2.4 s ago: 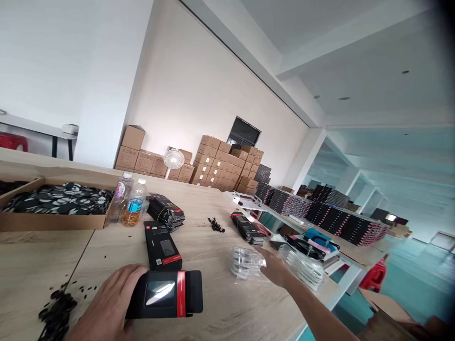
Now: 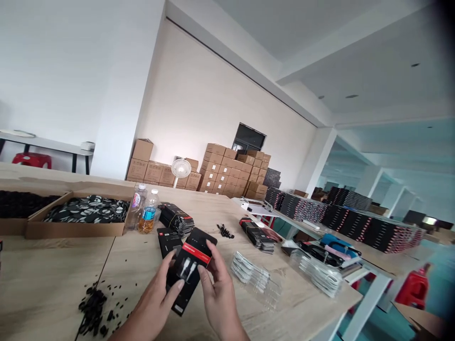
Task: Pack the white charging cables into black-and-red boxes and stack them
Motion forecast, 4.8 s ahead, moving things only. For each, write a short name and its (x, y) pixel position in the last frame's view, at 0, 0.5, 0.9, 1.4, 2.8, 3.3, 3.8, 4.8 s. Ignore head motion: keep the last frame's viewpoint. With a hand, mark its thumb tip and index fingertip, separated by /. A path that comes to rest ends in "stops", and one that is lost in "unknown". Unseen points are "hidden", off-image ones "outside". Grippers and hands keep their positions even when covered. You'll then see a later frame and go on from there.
black-and-red cable box: (188, 270) (187, 291) (199, 307) (216, 320) outside outside stops
white cable in clear tray: (188, 269) (189, 292) (194, 301) (199, 303) hidden hidden hidden hidden
black-and-red cable box: (169, 242) (169, 242) (169, 242) (169, 242) (169, 242) (179, 247) (160, 243) (124, 222)
left hand: (178, 277)/(175, 250) (179, 278)/(192, 268) (186, 281)/(190, 268) (193, 272)/(202, 275) outside (150, 271)/(157, 268) (165, 266)/(168, 270) (129, 256)/(131, 255)
right hand: (200, 266)/(205, 244) (209, 272)/(204, 268) (208, 285)/(207, 281) (207, 276)/(206, 276) (192, 279)/(187, 274) (187, 249)/(187, 252) (177, 247)/(176, 259) (136, 284)/(129, 287)

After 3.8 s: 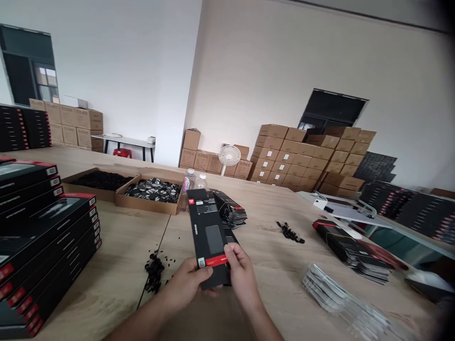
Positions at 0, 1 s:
black-and-red cable box: (208, 237) (175, 207)
left hand: (215, 264)/(219, 268) (180, 242)/(181, 240)
right hand: (228, 244)/(228, 258) (186, 270)/(180, 271)

